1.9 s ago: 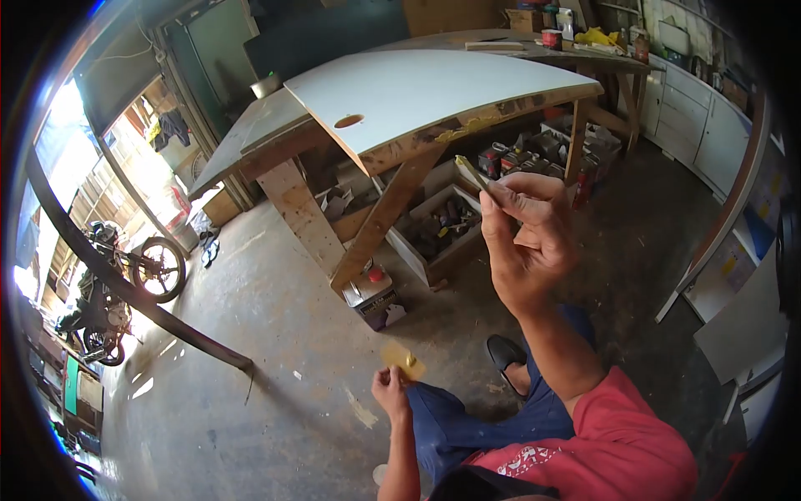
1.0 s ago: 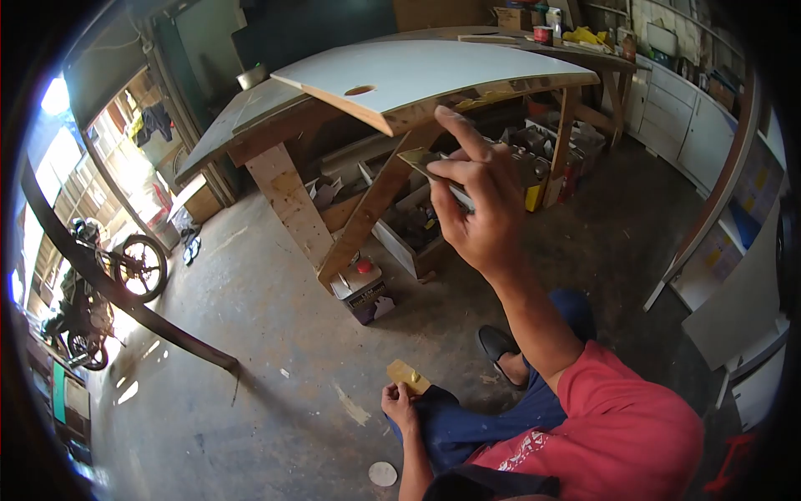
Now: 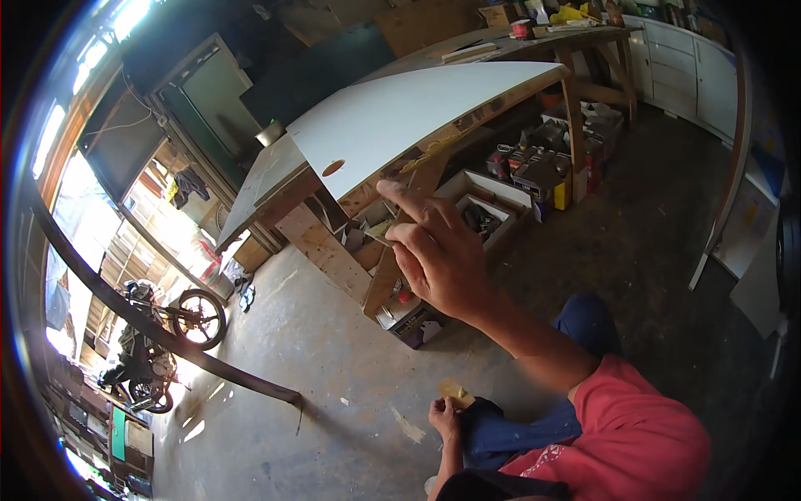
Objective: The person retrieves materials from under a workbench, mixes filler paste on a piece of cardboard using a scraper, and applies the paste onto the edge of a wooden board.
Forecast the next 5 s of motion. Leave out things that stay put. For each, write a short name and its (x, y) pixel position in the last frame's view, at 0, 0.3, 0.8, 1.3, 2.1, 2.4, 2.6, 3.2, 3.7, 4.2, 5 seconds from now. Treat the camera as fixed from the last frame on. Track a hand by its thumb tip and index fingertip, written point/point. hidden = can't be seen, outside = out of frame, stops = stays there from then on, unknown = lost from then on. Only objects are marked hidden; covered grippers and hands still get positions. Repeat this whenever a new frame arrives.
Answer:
small flat scraper: (384, 233) (402, 240) (416, 186) (407, 187) (399, 204) (390, 215) (416, 187) (399, 201) (418, 159) (429, 326) (408, 185)
cardboard piece with yellow filler paste: (456, 395) (456, 396) (454, 397) (454, 396) (454, 396) (455, 396) (454, 396) (452, 398) (453, 396) (420, 338) (438, 370)
left hand: (447, 396)/(448, 398) (447, 397)/(448, 399) (445, 399)/(446, 401) (445, 398)/(446, 400) (446, 398)/(447, 400) (446, 399)/(447, 400) (445, 399)/(446, 400) (443, 402)/(444, 402) (444, 400)/(446, 400) (403, 346)/(411, 339) (425, 375)/(430, 372)
right hand: (397, 242)/(398, 236) (415, 248)/(418, 238) (424, 207)/(424, 207) (404, 211)/(403, 210) (405, 227)/(410, 227) (397, 235)/(399, 232) (414, 211)/(422, 211) (399, 229)/(405, 225) (439, 147)/(432, 141) (450, 331)/(447, 332) (446, 178)/(430, 186)

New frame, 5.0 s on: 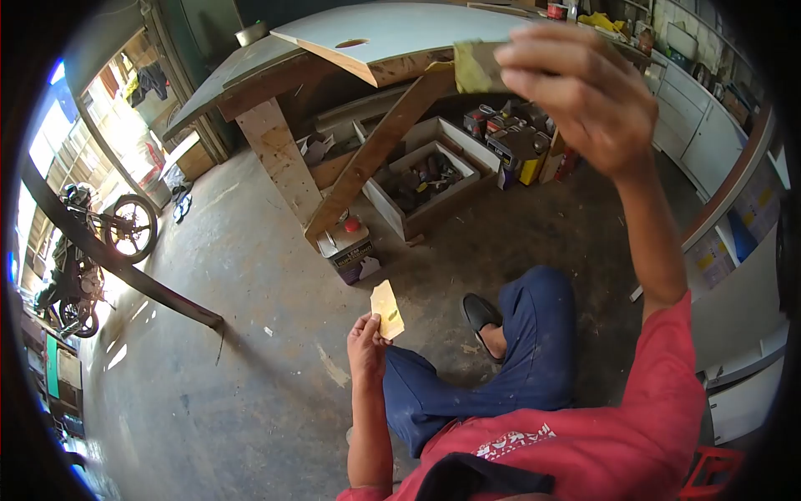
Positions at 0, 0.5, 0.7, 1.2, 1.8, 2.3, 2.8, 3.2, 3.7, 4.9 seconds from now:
small flat scraper: (482, 68) (439, 57) (451, 52) (483, 44) (511, 41) (503, 193) (477, 246) (459, 261) (472, 218) (506, 50)
cardboard piece with yellow filler paste: (387, 311) (398, 339) (398, 338) (398, 337) (399, 337) (412, 275) (414, 243) (414, 240) (405, 244) (399, 331)
left hand: (372, 314)/(377, 312) (389, 342)/(392, 343) (389, 341)/(392, 341) (389, 340)/(392, 340) (390, 339)/(393, 340) (399, 284)/(406, 281) (392, 248)/(395, 242) (397, 249)/(396, 246) (380, 248)/(381, 247) (389, 332)/(389, 334)
right hand: (525, 80)/(517, 76) (483, 61)/(491, 57) (494, 57)/(502, 53) (522, 51)/(522, 47) (549, 47)/(545, 46) (531, 200)/(533, 189) (494, 261)/(488, 251) (489, 281)/(473, 270) (504, 228)/(493, 217) (532, 66)/(530, 50)

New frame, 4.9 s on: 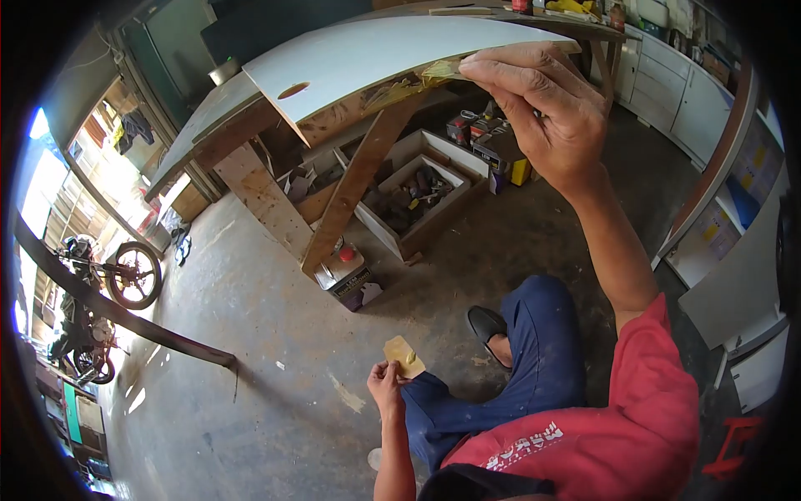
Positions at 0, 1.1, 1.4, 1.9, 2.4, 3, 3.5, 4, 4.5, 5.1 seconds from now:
small flat scraper: (448, 70) (454, 64) (465, 74) (434, 103) (449, 91) (455, 96) (460, 83) (474, 82) (487, 102) (496, 73)
cardboard piece with yellow filler paste: (403, 357) (410, 370) stops
left hand: (392, 360)/(394, 362) (400, 372)/(402, 373) stops
right hand: (482, 81)/(474, 65) (492, 79)/(475, 59) (485, 95)/(484, 89) (450, 132)/(450, 128) (456, 130)/(460, 113) (456, 142)/(464, 123) (468, 126)/(476, 109) (487, 110)/(495, 95) (479, 133)/(488, 122) (510, 85)/(510, 68)

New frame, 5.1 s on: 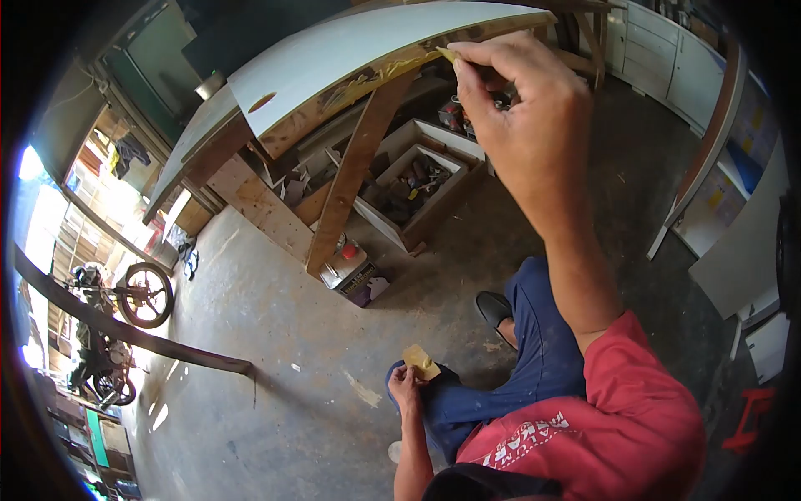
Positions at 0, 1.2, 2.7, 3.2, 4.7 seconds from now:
small flat scraper: (449, 55) hidden (303, 141) (266, 173) (456, 77)
right hand: (467, 65)/(462, 47) (380, 44)/(393, 53) (259, 105)/(283, 103) (238, 150)/(255, 141) (468, 93)/(477, 85)

